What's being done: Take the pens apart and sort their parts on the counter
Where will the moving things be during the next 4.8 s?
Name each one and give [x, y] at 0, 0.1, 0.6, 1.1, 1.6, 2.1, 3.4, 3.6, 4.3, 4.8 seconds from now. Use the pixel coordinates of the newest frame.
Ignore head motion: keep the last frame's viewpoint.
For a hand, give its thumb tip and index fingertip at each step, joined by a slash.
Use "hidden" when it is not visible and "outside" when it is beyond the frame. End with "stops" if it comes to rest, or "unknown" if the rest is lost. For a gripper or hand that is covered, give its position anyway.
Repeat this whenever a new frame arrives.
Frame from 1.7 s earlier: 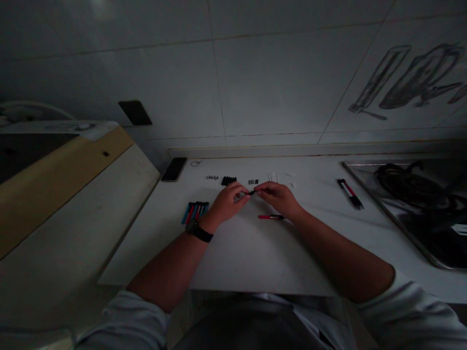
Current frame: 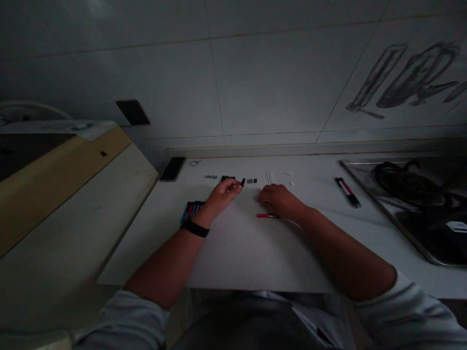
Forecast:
red pen barrel: [269, 216] [269, 216] [269, 216] [269, 216] [269, 216] [269, 216] [270, 187] [271, 183] [263, 192] [262, 195]
black pen grip section: [242, 183] [243, 183] [242, 186] [243, 190] [245, 194] [244, 190] [239, 184] [240, 184] [246, 192] [248, 194]
thin white pen refill: hidden [265, 198] [261, 190] [258, 189] [256, 194] hidden hidden hidden hidden hidden
left hand: [241, 187]/[241, 187] [241, 188]/[241, 186] [241, 190]/[240, 187] [243, 193]/[242, 191] [245, 197]/[245, 195] [244, 192]/[244, 191] [238, 187]/[238, 185] [238, 187]/[239, 186] [244, 194]/[244, 192] [245, 194]/[245, 196]
right hand: [265, 202]/[261, 202] [268, 200]/[263, 199] [267, 190]/[264, 192] [264, 188]/[261, 190] [262, 192]/[257, 194] [263, 190]/[261, 184] [263, 191]/[263, 192] [267, 185]/[265, 185] [261, 193]/[257, 193] [260, 196]/[257, 195]

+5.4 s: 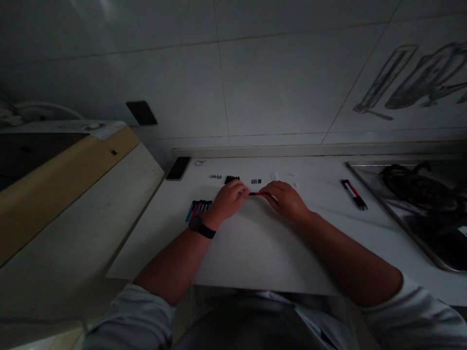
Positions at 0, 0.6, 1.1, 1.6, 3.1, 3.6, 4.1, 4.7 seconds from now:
red pen barrel: [266, 193] [265, 195] [266, 195] [266, 195] [263, 186] [273, 188] [276, 187] [279, 185]
black pen grip section: [252, 193] [252, 195] [253, 195] [251, 194] [250, 193] [271, 205] [276, 204] [278, 202]
left hand: [248, 191]/[249, 194] [249, 194]/[250, 195] [250, 195]/[250, 195] [250, 196]/[250, 194] [251, 196]/[250, 195] [253, 197]/[253, 199] stops
right hand: [264, 195]/[259, 194] [264, 196]/[259, 195] [264, 196]/[260, 195] [264, 196]/[260, 195] [270, 183]/[272, 182] [274, 180]/[275, 173] [277, 178]/[278, 174] [280, 175]/[281, 171]

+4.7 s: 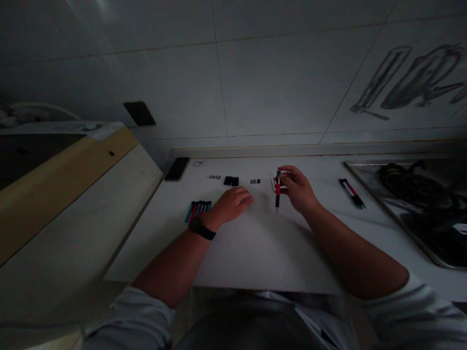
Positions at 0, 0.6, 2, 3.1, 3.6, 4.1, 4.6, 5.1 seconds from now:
red pen barrel: [278, 185] [312, 166] [346, 188] stops
black pen grip section: [277, 201] [307, 184] [356, 201] stops
left hand: [253, 200]/[252, 203] [254, 200]/[252, 203] [253, 201]/[252, 204] [253, 204]/[252, 205] [253, 205]/[252, 206] [252, 204]/[253, 201] [210, 187]/[210, 177] [213, 201]/[214, 186]
right hand: [279, 175]/[280, 171] [314, 158]/[318, 152] [340, 181]/[341, 180] [354, 168]/[354, 167] [303, 173]/[301, 164] [273, 201]/[268, 201] stops

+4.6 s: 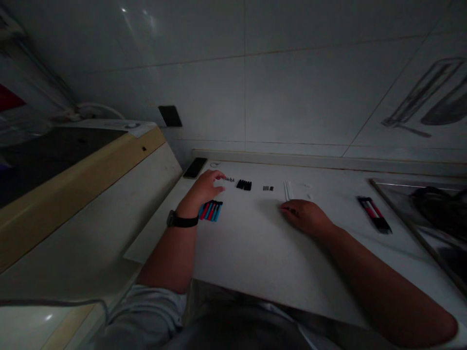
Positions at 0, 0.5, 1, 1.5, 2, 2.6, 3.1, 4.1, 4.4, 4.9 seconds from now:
blue pen barrel: [217, 212] [217, 212] [230, 211] [252, 207] [268, 196] [261, 197] [262, 199] [264, 201] [266, 204] [269, 205]
small white pen plunger: hidden hidden hidden hidden hidden hidden hidden hidden [287, 192] [275, 199]
left hand: [223, 188]/[225, 179] [225, 202]/[227, 188] [233, 203]/[227, 198] [252, 209]/[254, 208] [269, 201]/[266, 196] [261, 194]/[258, 195] [263, 195]/[260, 196] [265, 199]/[263, 199] [268, 205]/[266, 203] [269, 210]/[270, 207]
right hand: [285, 211]/[279, 210] [284, 210]/[279, 211] [285, 211]/[280, 210] [278, 210]/[271, 202] [267, 204]/[267, 204] [325, 183]/[322, 181] [318, 190]/[315, 183] [317, 181]/[316, 181] [292, 189]/[293, 189] [277, 201]/[274, 197]

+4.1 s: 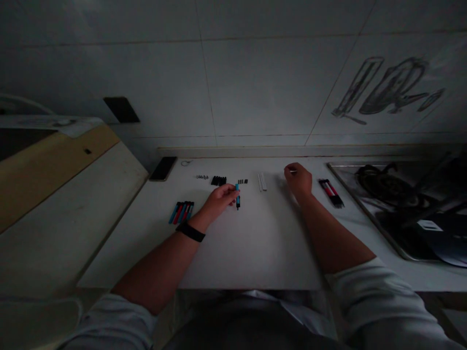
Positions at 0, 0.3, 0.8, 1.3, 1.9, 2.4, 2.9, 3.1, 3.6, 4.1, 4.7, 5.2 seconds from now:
blue pen barrel: [238, 195] [240, 198] [243, 198] [243, 197] [251, 187] [255, 187] [247, 217] [246, 220] [249, 218] stops
small white pen plunger: hidden [259, 183] [249, 191] [249, 194] hidden hidden hidden hidden hidden hidden hidden hidden
left hand: [240, 192]/[238, 193] [243, 198]/[241, 197] [244, 203]/[245, 200] [244, 203]/[245, 200] [242, 198]/[240, 189] [223, 187]/[217, 173] [212, 187]/[205, 175] [212, 185]/[206, 175] [212, 184]/[208, 177] [209, 187]/[207, 177] [210, 187]/[208, 177] [207, 189]/[205, 180]
right hand: [286, 170]/[285, 170] [263, 180]/[264, 180] [250, 193]/[248, 190] [251, 195]/[246, 191] [254, 189]/[253, 185] [258, 184]/[257, 181] [248, 218]/[244, 219] [246, 223]/[242, 222] [243, 217]/[240, 214] [244, 212]/[241, 212] [246, 210]/[243, 211] [247, 205]/[244, 207]

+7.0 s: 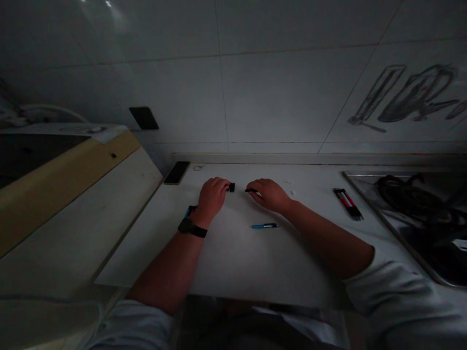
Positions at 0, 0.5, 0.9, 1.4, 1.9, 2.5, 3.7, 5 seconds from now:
silver pen tip: hidden [234, 188] [245, 194] [246, 196] [247, 198] [247, 198] [245, 201] [239, 200]
black pen grip section: [251, 191] [256, 196] [254, 195] [254, 196] [255, 198] [254, 198] [253, 200] [246, 199]
left hand: [228, 187]/[229, 186] [231, 188]/[235, 187] [244, 195]/[245, 195] [246, 196]/[246, 197] [247, 196]/[246, 205] [247, 201]/[248, 199] [248, 204]/[249, 197] [245, 201]/[245, 199]
right hand: [249, 192]/[247, 190] [259, 197]/[252, 192] [258, 197]/[255, 194] [258, 198]/[255, 194] [259, 200]/[254, 198] [256, 199]/[255, 199] [256, 202]/[253, 199] [264, 194]/[259, 191]

